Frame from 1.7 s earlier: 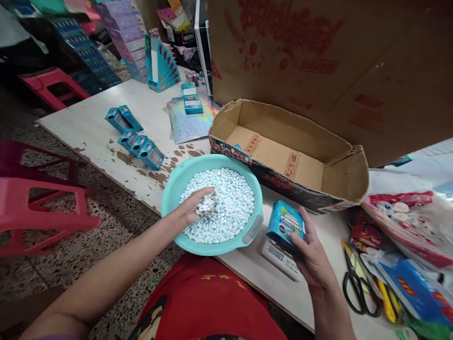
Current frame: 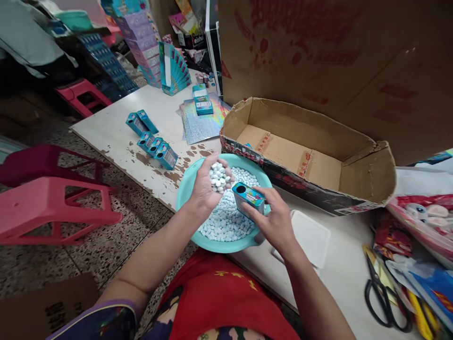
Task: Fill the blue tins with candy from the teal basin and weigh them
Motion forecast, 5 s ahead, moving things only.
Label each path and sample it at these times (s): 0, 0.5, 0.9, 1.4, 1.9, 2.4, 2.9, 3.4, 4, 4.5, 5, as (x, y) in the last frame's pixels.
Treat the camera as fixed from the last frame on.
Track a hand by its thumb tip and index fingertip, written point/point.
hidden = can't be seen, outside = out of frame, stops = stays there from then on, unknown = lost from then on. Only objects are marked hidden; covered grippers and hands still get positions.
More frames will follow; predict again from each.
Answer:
blue candy tin: (248, 198) (241, 199) (242, 198) (239, 201) (240, 198) (266, 197) (247, 204) (238, 203) (239, 202) stops
handful of white candies: (219, 177) (228, 186) (228, 188) (230, 192) hidden hidden hidden hidden hidden hidden hidden
handful of white candies: hidden hidden hidden hidden hidden hidden (218, 190) (223, 186) (230, 194) (232, 191) (232, 189)
left hand: (219, 153)/(223, 165) (233, 162)/(231, 169) (236, 165)/(232, 170) (237, 170)/(236, 174) (233, 169)/(236, 175) (250, 221)/(243, 212) (224, 173)/(223, 179) (226, 163)/(226, 172) (236, 166)/(230, 179) (236, 161)/(231, 178) (232, 161)/(231, 178)
right hand: (245, 204)/(249, 188) (234, 206)/(238, 191) (236, 204)/(239, 190) (236, 205)/(238, 191) (237, 204)/(240, 189) (266, 202)/(274, 188) (243, 209)/(247, 196) (235, 207)/(239, 194) (235, 207)/(239, 195) (238, 205)/(240, 192) (238, 205)/(240, 190)

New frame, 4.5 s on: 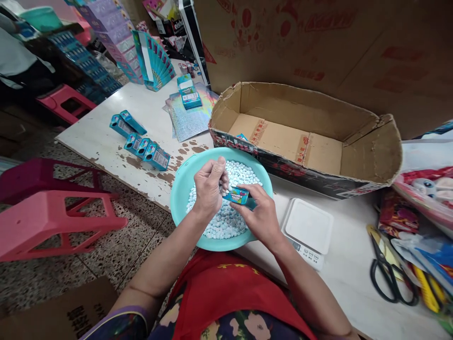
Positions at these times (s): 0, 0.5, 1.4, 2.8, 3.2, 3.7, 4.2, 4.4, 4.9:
blue candy tin: (236, 195) (236, 196) (245, 196) (321, 224) stops
blue candy tin: (242, 136) (242, 136) (242, 136) (235, 134) (252, 112) (261, 170) (225, 194) (230, 195) (226, 198)
handful of white candies: hidden hidden hidden hidden hidden (211, 205) (210, 204) (214, 201) (203, 183)
left hand: (223, 156)/(222, 175) (219, 156)/(221, 175) (223, 198)/(222, 187) (220, 221)/(226, 211) (215, 216)/(222, 210) (218, 188)/(215, 194) (215, 184)/(216, 187) (219, 181)/(217, 184) (201, 158)/(201, 166)
right hand: (233, 202)/(234, 188) (234, 202)/(234, 186) (243, 205)/(249, 187) (234, 144)/(239, 139) (257, 118)/(259, 103) (281, 162)/(276, 165) (229, 204)/(236, 181) (230, 203)/(238, 192) (225, 202)/(231, 194)

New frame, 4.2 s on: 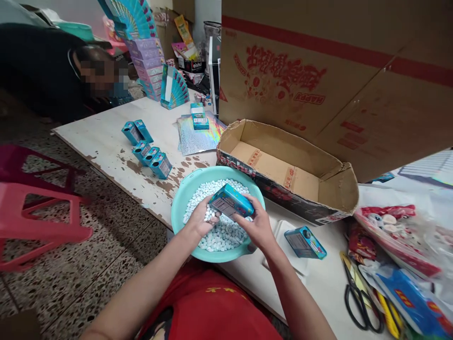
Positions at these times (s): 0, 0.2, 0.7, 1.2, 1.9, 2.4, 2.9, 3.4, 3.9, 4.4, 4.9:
blue candy tin: (231, 203) (235, 205) (232, 207) (231, 206) (235, 205) (265, 205) (246, 208) (234, 210) (236, 211) (240, 212) (241, 213)
handful of white candies: (210, 214) (216, 212) (215, 191) (219, 194) hidden hidden hidden hidden hidden hidden hidden
left hand: (217, 197)/(218, 200) (222, 193)/(219, 196) (218, 171)/(216, 178) (223, 172)/(222, 179) (232, 176)/(233, 183) (249, 225)/(243, 217) (223, 201)/(221, 198) (227, 174)/(222, 180) (232, 174)/(227, 183) (238, 174)/(234, 185) (246, 178)/(243, 187)
right hand: (232, 214)/(238, 195) (232, 214)/(239, 205) (227, 213)/(232, 206) (229, 212)/(233, 203) (232, 212)/(236, 202) (263, 212)/(273, 204) (244, 213)/(250, 205) (231, 217)/(235, 208) (232, 216)/(237, 209) (238, 217)/(243, 210) (238, 218)/(243, 211)

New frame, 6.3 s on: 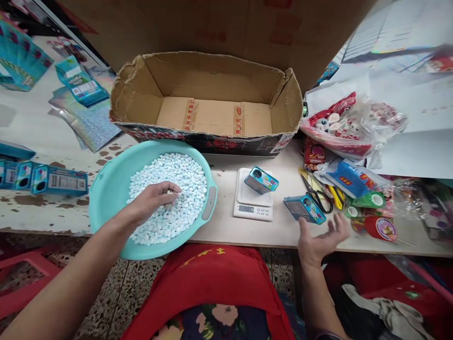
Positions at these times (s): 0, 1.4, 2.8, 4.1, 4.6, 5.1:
blue candy tin: (261, 180) (261, 180) (261, 180) hidden (79, 169) (79, 169)
blue candy tin: (304, 209) (302, 206) (308, 204) (302, 203) (266, 182) (266, 181)
left hand: (181, 194)/(180, 192) (183, 207)/(180, 208) (250, 156)/(255, 157) unknown
right hand: (297, 215)/(333, 212) (304, 205)/(307, 202) (291, 205)/(293, 202) (296, 202)/(312, 198) (269, 188)/(280, 174) (315, 197)/(307, 191)

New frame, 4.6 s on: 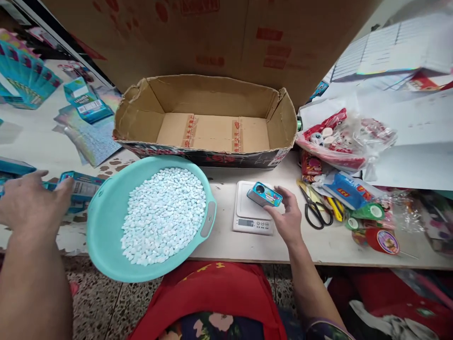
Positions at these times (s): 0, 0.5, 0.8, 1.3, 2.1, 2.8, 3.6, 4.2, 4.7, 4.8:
blue candy tin: (265, 195) (265, 194) (265, 194) (266, 195) (210, 212) (201, 212) (263, 202) stops
right hand: (267, 203)/(278, 188) (314, 211)/(306, 204) (308, 209)/(298, 204) (267, 207)/(277, 194) (209, 227)/(207, 212) (197, 226)/(198, 211) (260, 213)/(271, 195) (296, 208)/(292, 202) (288, 208)/(286, 203) (288, 208)/(286, 203)

